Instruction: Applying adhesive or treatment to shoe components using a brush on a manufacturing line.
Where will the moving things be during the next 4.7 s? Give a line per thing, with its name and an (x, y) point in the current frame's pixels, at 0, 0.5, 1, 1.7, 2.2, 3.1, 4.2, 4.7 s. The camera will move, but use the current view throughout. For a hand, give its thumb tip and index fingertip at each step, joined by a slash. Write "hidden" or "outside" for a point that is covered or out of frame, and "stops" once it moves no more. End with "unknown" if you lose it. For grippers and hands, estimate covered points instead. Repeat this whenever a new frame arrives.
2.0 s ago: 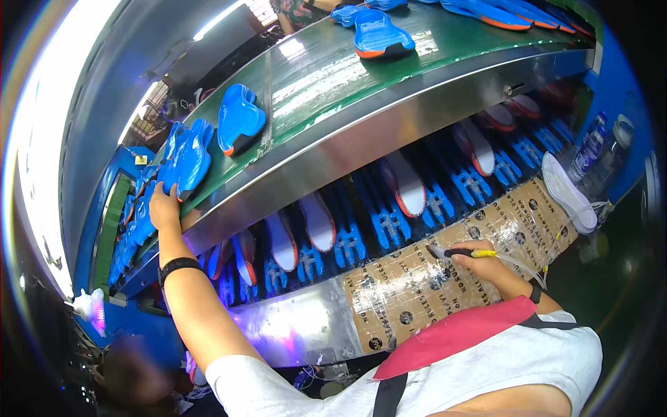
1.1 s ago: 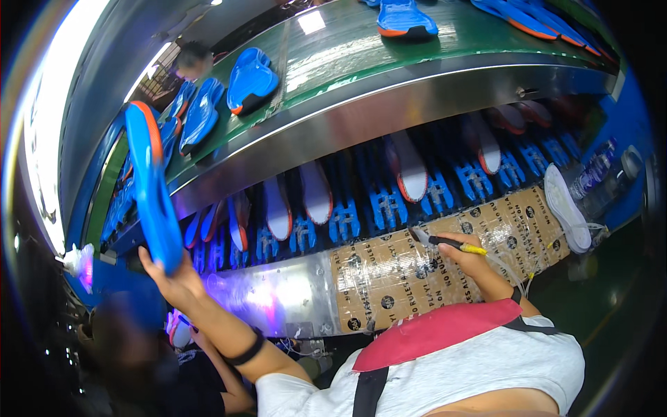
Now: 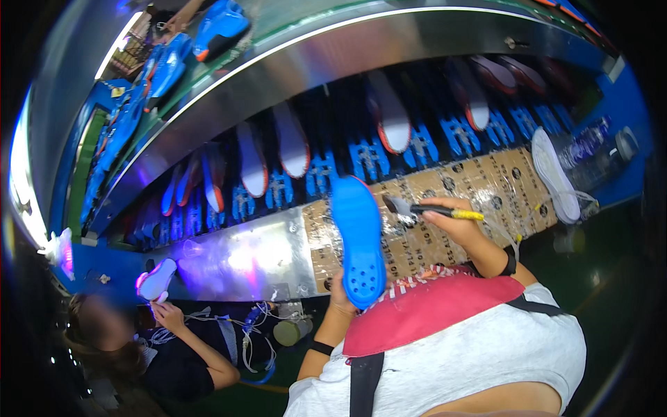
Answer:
blue shoe sole with orange trim: (360, 241) (333, 211) (346, 207) (311, 204) (285, 211) (363, 210) (306, 215) (328, 258)
black and yellow glue brush with tube: (432, 210) (409, 215) (364, 230) (366, 246) (369, 264) (372, 273) (390, 247) (393, 233)
left hand: (338, 264)/(375, 254) (324, 243)/(358, 222) (340, 242)/(365, 227) (305, 236)/(335, 215) (284, 239)/(313, 202) (329, 216)/(344, 222) (290, 231)/(315, 224) (296, 275)/(336, 257)
right hand: (426, 218)/(420, 203) (395, 229)/(385, 210) (352, 233)/(346, 216) (354, 251)/(348, 236) (359, 279)/(346, 264) (368, 273)/(351, 272) (381, 258)/(370, 246) (386, 243)/(376, 227)

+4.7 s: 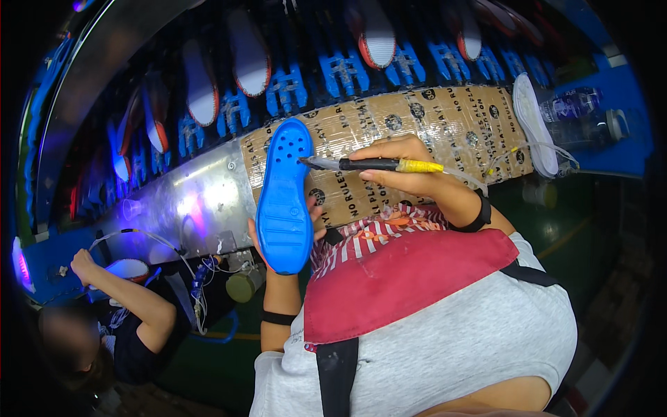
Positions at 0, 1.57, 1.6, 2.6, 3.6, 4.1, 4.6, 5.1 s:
blue shoe sole with orange trim: (286, 196) (236, 137) (233, 138) (225, 129) (324, 177) (315, 162) (311, 187) (296, 189)
black and yellow glue brush with tube: (373, 165) (331, 209) (332, 204) (347, 223) (345, 238) (331, 250) (352, 231) (349, 224)
left hand: (250, 220)/(295, 193) (225, 192)/(257, 125) (222, 193)/(252, 126) (198, 201)/(247, 122) (277, 161)/(303, 160) (259, 146)/(299, 144) (269, 168)/(297, 170) (242, 172)/(266, 170)
right hand: (365, 176)/(352, 157) (314, 228)/(297, 210) (317, 229)/(300, 208) (344, 251)/(319, 235) (342, 248)/(321, 244) (325, 259)/(308, 254) (344, 249)/(326, 245) (352, 230)/(330, 226)

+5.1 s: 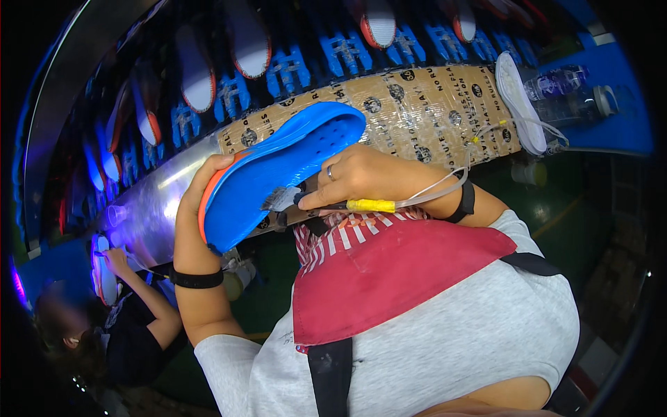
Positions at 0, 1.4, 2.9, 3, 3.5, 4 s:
blue shoe sole with orange trim: (277, 172) (293, 165) (292, 184) (290, 186) (255, 184) (283, 163)
black and yellow glue brush with tube: (331, 203) (341, 131) (335, 143) (335, 142) (353, 113) (305, 162)
left hand: (223, 158)/(247, 155) (252, 171)/(296, 161) (249, 195)/(289, 178) (247, 198)/(286, 181) (217, 205)/(258, 175) (244, 181)/(269, 155)
right hand: (334, 210)/(312, 207) (328, 142)/(322, 140) (324, 153)/(320, 151) (326, 152)/(321, 149) (336, 121)/(326, 109) (297, 176)/(300, 156)

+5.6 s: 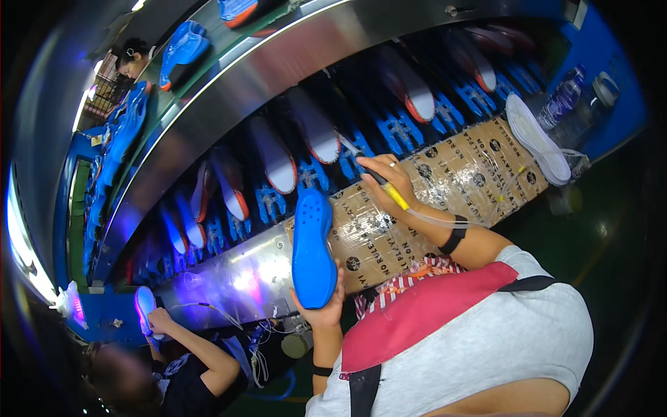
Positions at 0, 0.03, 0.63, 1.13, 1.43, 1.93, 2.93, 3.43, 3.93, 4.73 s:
blue shoe sole with orange trim: (313, 248) (313, 250) (175, 231) (141, 92) (141, 92) (141, 92) (143, 92) (134, 96) (150, 72) (150, 72)
black and yellow glue brush with tube: (375, 175) (377, 176) (396, 177) (408, 178) (408, 179) (418, 172) (428, 166) (439, 170) (435, 172) (422, 167)
left hand: (289, 286)/(321, 258) (289, 289)/(320, 261) (194, 309)/(183, 262) (125, 163)/(138, 146) (135, 149)/(122, 138) (127, 148)/(121, 137) (142, 92)/(129, 98) (149, 107)/(120, 113) (104, 147)/(98, 151) (117, 148)/(107, 136)
right hand: (366, 176)/(362, 159) (367, 177)/(363, 160) (389, 181)/(386, 161) (400, 182)/(398, 165) (399, 182)/(397, 165) (409, 175)/(407, 159) (419, 166)/(416, 152) (427, 171)/(426, 156) (426, 172)/(422, 157) (412, 172)/(409, 156)

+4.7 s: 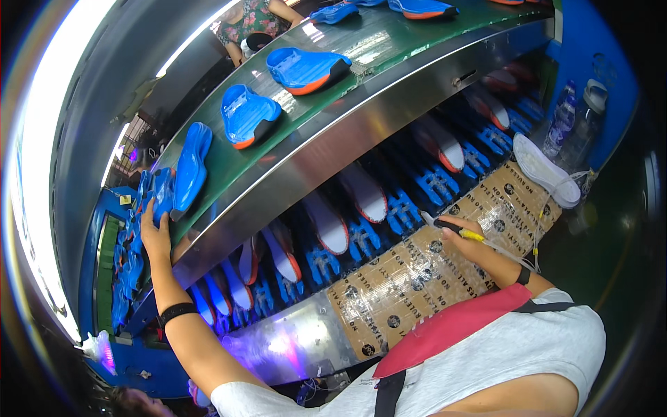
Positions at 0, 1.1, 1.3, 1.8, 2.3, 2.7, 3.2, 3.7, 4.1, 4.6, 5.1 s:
blue shoe sole with orange trim: (163, 195) (163, 190) (152, 223) (178, 259) (298, 296) (371, 292) (353, 295) (334, 298) (321, 306) (318, 289) (383, 299)
black and yellow glue brush with tube: (452, 227) (459, 234) (460, 235) (461, 238) (450, 250) (398, 287) (395, 318) (401, 333) (400, 337) (397, 333) (407, 342)
left hand: (162, 212)/(151, 199) (161, 215)/(146, 210) (152, 253)/(141, 251) (181, 306)/(185, 251) (295, 316)/(323, 285) (361, 313)/(388, 290) (354, 319)/(373, 291) (338, 319)/(362, 291) (328, 319)/(345, 294) (319, 318)/(348, 294) (359, 305)/(374, 307)
right hand: (444, 233)/(441, 219) (451, 237)/(446, 224) (451, 240)/(446, 228) (454, 243)/(446, 233) (442, 258)/(431, 250) (385, 292)/(378, 281) (387, 325)/(375, 317) (391, 340)/(382, 333) (393, 347)/(381, 342) (397, 347)/(383, 344) (406, 351)/(391, 353)

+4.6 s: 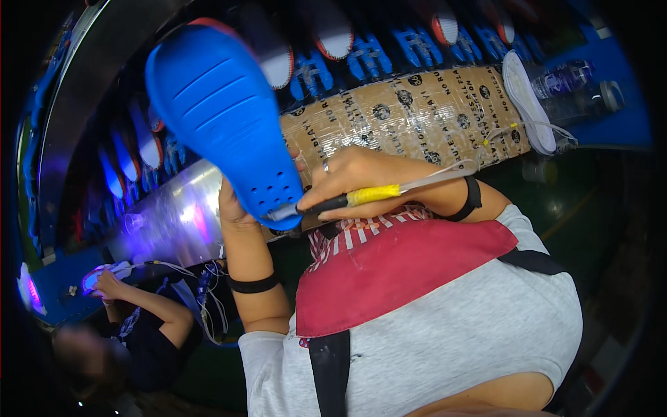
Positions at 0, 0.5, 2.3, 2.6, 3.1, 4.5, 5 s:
blue shoe sole with orange trim: (229, 127) (316, 152) (282, 169) (291, 153) (269, 143) (210, 133) (296, 137)
black and yellow glue brush with tube: (333, 203) (344, 219) (362, 149) (329, 152) (309, 179) (331, 220) (343, 218)
left hand: (225, 169)/(270, 139) (283, 155)/(302, 163) (248, 199)/(288, 168) (260, 192)/(295, 156) (251, 194)/(274, 149) (203, 210)/(237, 136) (227, 170)/(271, 134)
right hand: (331, 224)/(311, 217) (341, 233)/(320, 232) (353, 163)/(338, 144) (313, 163)/(303, 143) (297, 194)/(286, 178) (326, 244)/(304, 231) (336, 241)/(315, 232)

